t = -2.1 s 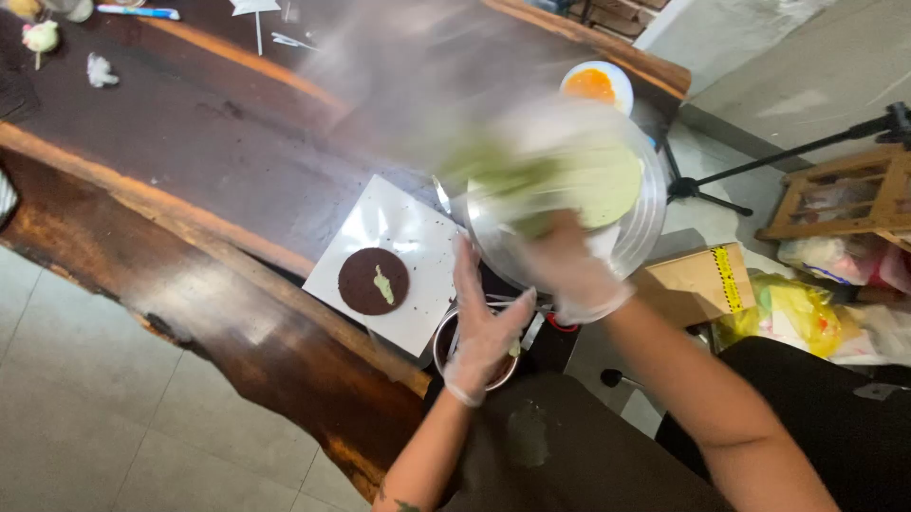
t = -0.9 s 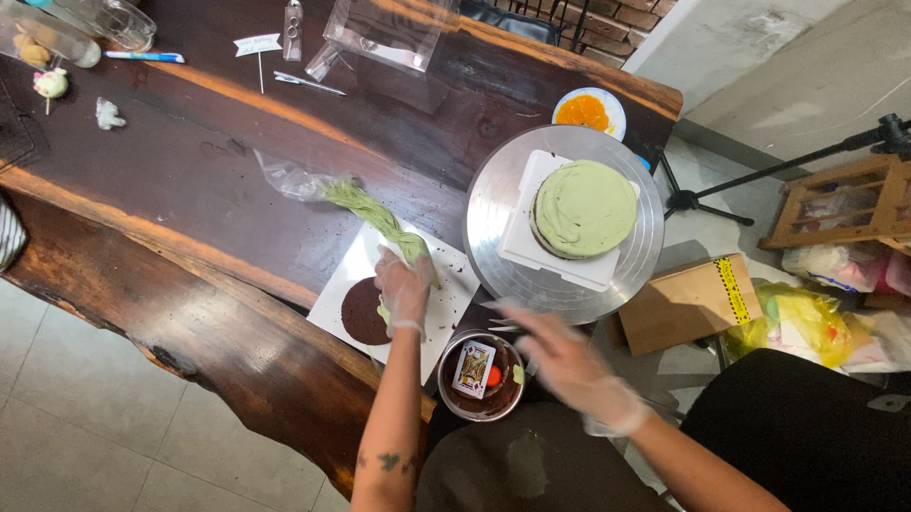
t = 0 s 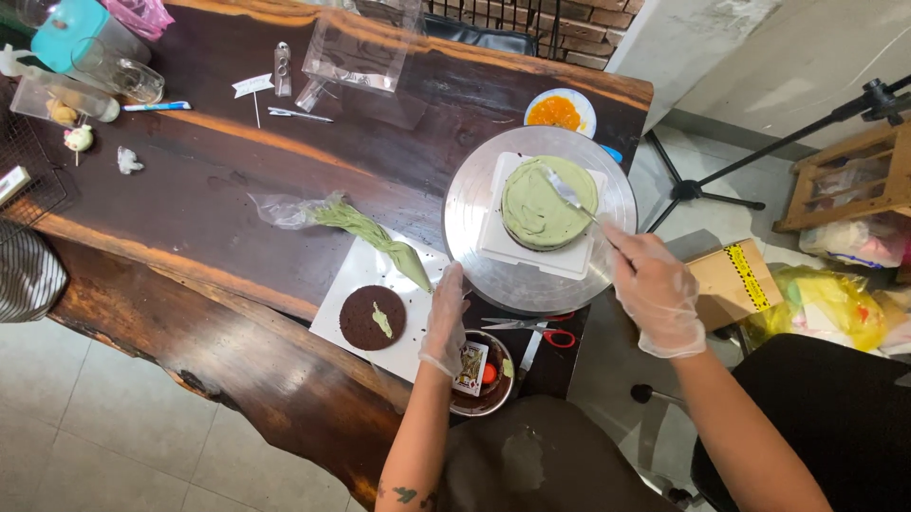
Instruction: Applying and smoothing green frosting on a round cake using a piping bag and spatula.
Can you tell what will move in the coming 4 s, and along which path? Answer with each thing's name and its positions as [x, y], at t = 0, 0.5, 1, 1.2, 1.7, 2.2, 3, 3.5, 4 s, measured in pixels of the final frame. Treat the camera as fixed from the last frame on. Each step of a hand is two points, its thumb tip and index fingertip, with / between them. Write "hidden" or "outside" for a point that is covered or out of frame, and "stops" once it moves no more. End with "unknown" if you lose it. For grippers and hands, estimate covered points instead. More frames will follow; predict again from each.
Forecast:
offset spatula with black handle: [587, 212] [583, 198] [577, 227] [598, 229] [591, 201] [618, 196] [612, 206] [580, 233] [595, 214]
left hand: [461, 254]/[456, 262] [455, 254]/[440, 257] [460, 254]/[432, 249] [452, 245]/[426, 240] [469, 271]/[446, 267] [475, 275]/[449, 272] [457, 261]/[437, 262] stops
right hand: [616, 258]/[605, 229] [607, 228]/[598, 211] [614, 234]/[590, 219] [625, 247]/[609, 230] [618, 225]/[602, 205] [639, 224]/[629, 201] [630, 232]/[624, 210] [610, 253]/[597, 230] [625, 242]/[611, 220]

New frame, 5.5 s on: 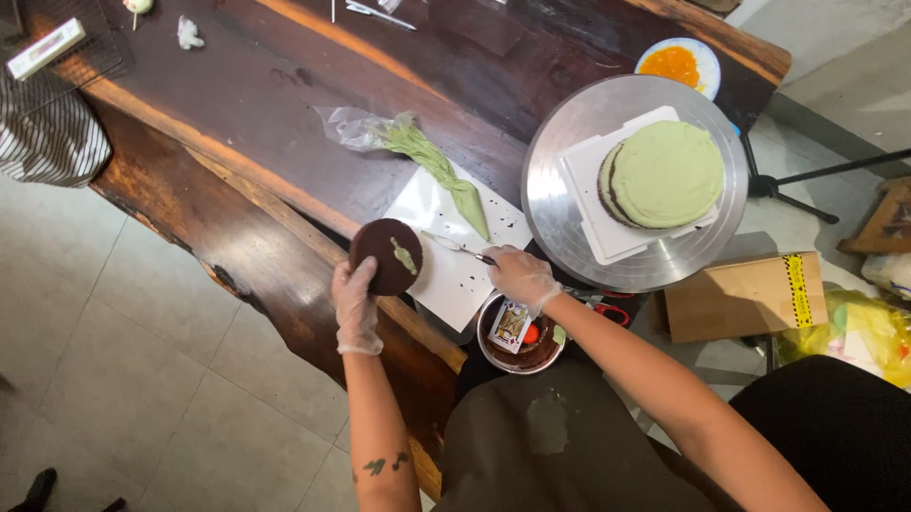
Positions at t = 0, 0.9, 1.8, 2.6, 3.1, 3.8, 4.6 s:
offset spatula with black handle: [464, 250] [494, 263] stops
round chocolate cake layer: [386, 256] [684, 173] [666, 164] [654, 160] [659, 159] [677, 165] [677, 165]
left hand: [375, 252]/[362, 261] [613, 203]/[634, 118] [588, 182]/[630, 128] [564, 226]/[546, 191] [541, 211]/[530, 182] [557, 261]/[512, 240] [546, 241]/[514, 221]
right hand: [491, 266]/[483, 255] [714, 167]/[732, 111] [694, 163]/[687, 124] [619, 206]/[626, 123] [612, 197]/[630, 121] [765, 182]/[751, 158] [756, 210]/[723, 188]

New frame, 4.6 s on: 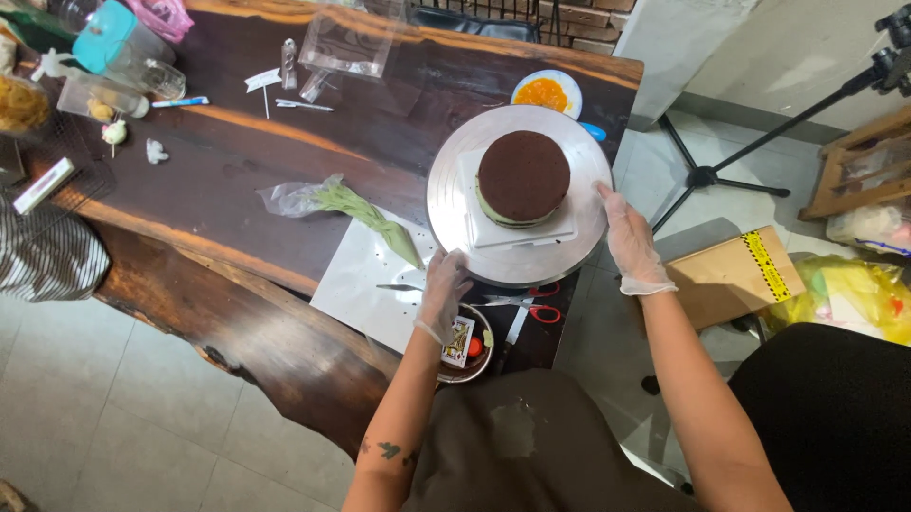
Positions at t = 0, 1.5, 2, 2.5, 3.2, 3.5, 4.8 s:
piping bag of green frosting: [350, 203] [369, 279] [478, 297] [602, 280] [721, 261] [664, 224] [665, 198]
left hand: [469, 255]/[448, 245] [380, 281]/[407, 271] [551, 309]/[551, 263] [642, 243]/[622, 230] [609, 348]/[591, 293] [552, 302]/[551, 305] [458, 272]/[452, 272]
right hand: [615, 188]/[599, 177] [404, 278]/[389, 266] [487, 330]/[490, 306] [583, 347]/[558, 321] [713, 226]/[676, 241] [652, 190]/[626, 216] [654, 170]/[626, 196]

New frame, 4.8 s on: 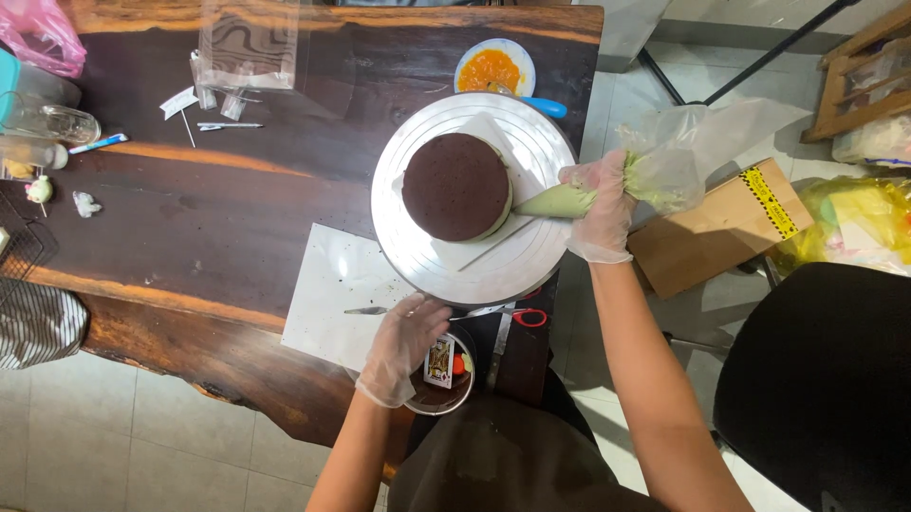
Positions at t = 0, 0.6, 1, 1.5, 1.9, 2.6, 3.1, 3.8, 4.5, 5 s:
piping bag of green frosting: [633, 178] [632, 172] [632, 171] [629, 172] [624, 173] [669, 199] [665, 191] [667, 170] [688, 215] [626, 338]
left hand: [422, 299]/[422, 292] [404, 289]/[403, 283] [395, 288]/[375, 276] [402, 293]/[389, 279] [410, 302]/[411, 294] [398, 296]/[405, 283] [392, 283]/[390, 269] [385, 281]/[375, 264] [408, 281]/[406, 266] [441, 289]/[445, 277]
right hand: [616, 148]/[588, 183] [616, 141]/[593, 168] [610, 141]/[590, 158] [612, 144]/[588, 171] [610, 143]/[586, 178] [651, 172]/[610, 203] [655, 161]/[606, 205] [652, 146]/[619, 188] [675, 171]/[625, 194] [624, 341]/[590, 319]

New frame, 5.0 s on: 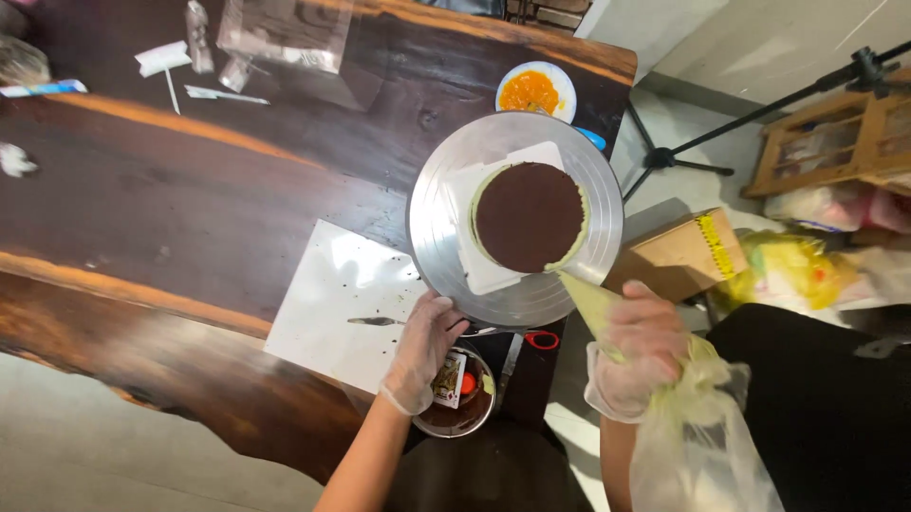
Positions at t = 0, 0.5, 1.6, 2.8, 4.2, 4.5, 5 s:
piping bag of green frosting: [669, 367] [658, 372] [656, 378] [703, 343] [741, 255] [743, 267] [738, 277]
left hand: [452, 300]/[447, 287] [496, 348]/[496, 333] [522, 366]/[522, 349] [541, 382]/[551, 362] [515, 351]/[510, 343] [520, 357]/[522, 341] [522, 360]/[520, 346]
right hand: [673, 370]/[627, 346] [663, 372]/[624, 359] [632, 371]/[604, 364] [705, 327]/[690, 311] [760, 231]/[709, 249] [757, 241]/[710, 250] [749, 252]/[704, 260]

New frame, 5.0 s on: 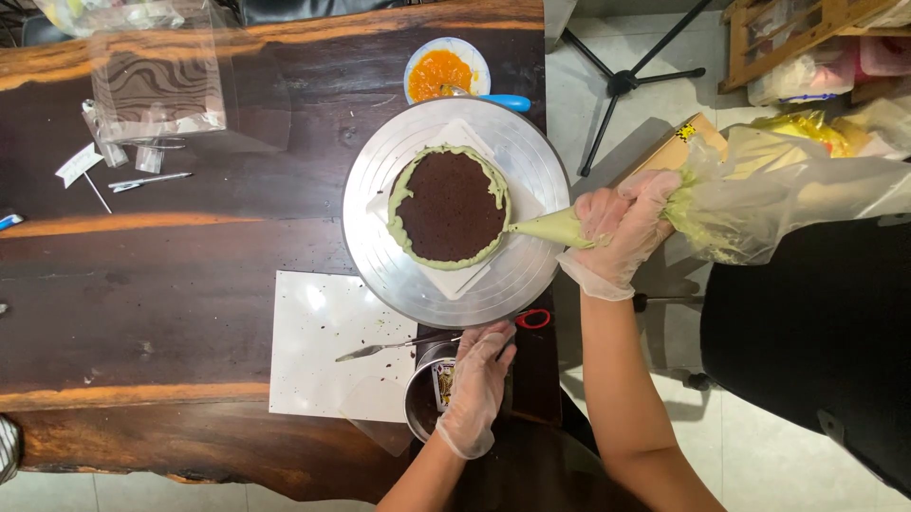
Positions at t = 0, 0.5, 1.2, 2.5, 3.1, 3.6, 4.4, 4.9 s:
piping bag of green frosting: [676, 209] [680, 227] [627, 216] [286, 402] [283, 372] [289, 345] [282, 354] [282, 354]
round metal cake turntable: [455, 212] [457, 212] [454, 215] [406, 194] stops
clear plastic cake scraper: [382, 428] [382, 428] [382, 428] hidden hidden hidden [526, 163] [470, 168]
left hand: [498, 338]/[495, 324] [495, 342]/[496, 326] [477, 346]/[477, 337] [298, 414]/[299, 397] [271, 373]/[261, 367] [271, 352]/[249, 341] [346, 306]/[334, 299] [355, 277]/[378, 266]
right hand: [679, 181]/[640, 198] [683, 201]/[644, 206] [617, 196]/[589, 214] [347, 394]/[357, 382] [375, 378]/[336, 372] [337, 402]/[341, 394] [529, 194]/[527, 184] [457, 168]/[457, 151]

